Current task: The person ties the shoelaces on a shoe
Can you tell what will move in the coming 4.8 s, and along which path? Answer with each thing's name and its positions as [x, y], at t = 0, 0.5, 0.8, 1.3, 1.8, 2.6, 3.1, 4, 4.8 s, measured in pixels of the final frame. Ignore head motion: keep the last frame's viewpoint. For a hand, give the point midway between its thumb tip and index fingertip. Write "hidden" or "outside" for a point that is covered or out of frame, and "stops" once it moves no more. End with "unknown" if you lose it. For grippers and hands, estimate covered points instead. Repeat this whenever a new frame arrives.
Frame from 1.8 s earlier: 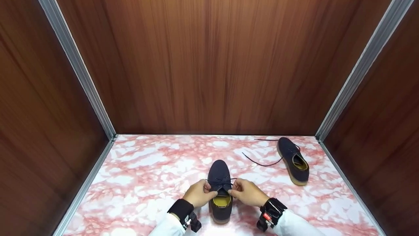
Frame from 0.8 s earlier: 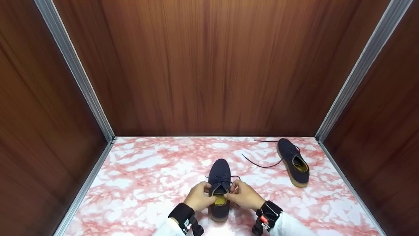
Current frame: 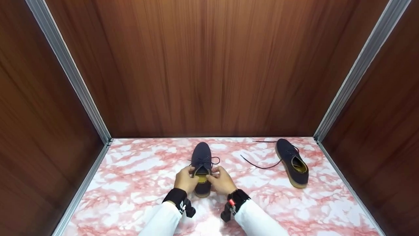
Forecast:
navy shoe with yellow insole: [202, 167] [197, 163] [197, 163] [197, 162] [198, 159] [198, 164] stops
navy shoe with yellow insole: [293, 162] [293, 162] [293, 162] [293, 162] [293, 162] [292, 160] [292, 161] [267, 168] [238, 174]
left hand: [199, 171] [195, 164] [195, 163] [202, 164] [211, 172] [234, 174] [254, 172] [265, 172] [242, 174]
right hand: [212, 172] [206, 166] [207, 168] [216, 170] [253, 169] [298, 166] [302, 172] [282, 181] [252, 193]

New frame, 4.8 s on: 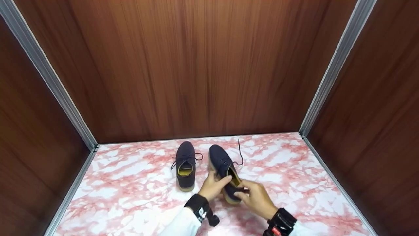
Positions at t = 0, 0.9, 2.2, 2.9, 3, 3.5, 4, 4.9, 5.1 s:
navy shoe with yellow insole: [225, 172] [211, 186] [211, 190] [217, 192] [218, 193] [221, 196] stops
left hand: [230, 172] [213, 186] [210, 195] [214, 202] [215, 203] [219, 204] [220, 198] [206, 181] [203, 178]
right hand: [239, 190] [227, 187] [234, 168] [231, 183] [231, 184] [234, 187] [235, 188] [240, 182] [242, 178]

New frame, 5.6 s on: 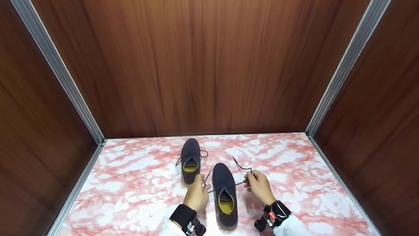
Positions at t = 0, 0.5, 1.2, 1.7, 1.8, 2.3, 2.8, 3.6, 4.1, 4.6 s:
left hand: [210, 178] [211, 193] [212, 186] [216, 165] [218, 163] [233, 163] [233, 172] [235, 177] stops
right hand: [249, 173] [248, 176] [249, 170] [252, 159] [252, 156] [248, 153] [245, 154] [233, 152] [236, 150] [247, 167]

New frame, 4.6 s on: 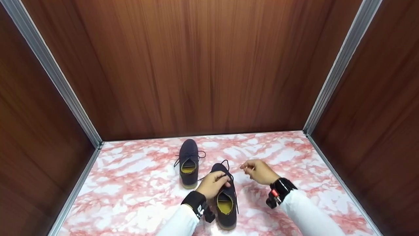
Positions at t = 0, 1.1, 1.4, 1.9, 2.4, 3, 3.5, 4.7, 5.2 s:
left hand: [232, 177] [230, 175] [230, 171] [227, 171] [226, 172] [224, 175] [225, 173] [222, 174] [220, 179]
right hand: [245, 167] [238, 184] [240, 183] [246, 177] [247, 170] [243, 168] [237, 162] [230, 184] [237, 184]

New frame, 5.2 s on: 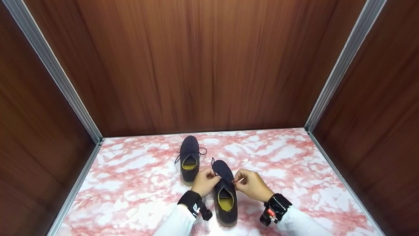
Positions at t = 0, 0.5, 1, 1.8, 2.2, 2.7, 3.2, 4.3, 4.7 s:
right hand: [239, 181] [239, 170] [229, 171] [226, 176] [226, 178] [230, 176] [236, 167] [240, 157] [244, 156]

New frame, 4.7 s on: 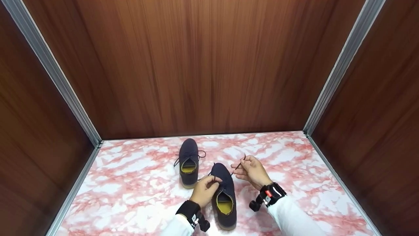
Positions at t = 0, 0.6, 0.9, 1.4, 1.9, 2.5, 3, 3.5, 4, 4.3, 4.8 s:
left hand: [224, 180] [223, 174] [220, 171] [212, 164] [211, 164] [211, 166] [212, 168] [211, 170] [210, 172] [210, 173] [209, 175]
right hand: [243, 159] [237, 163] [241, 162] [242, 160] [241, 161] [244, 161] [246, 161] [243, 163] [244, 166] stops

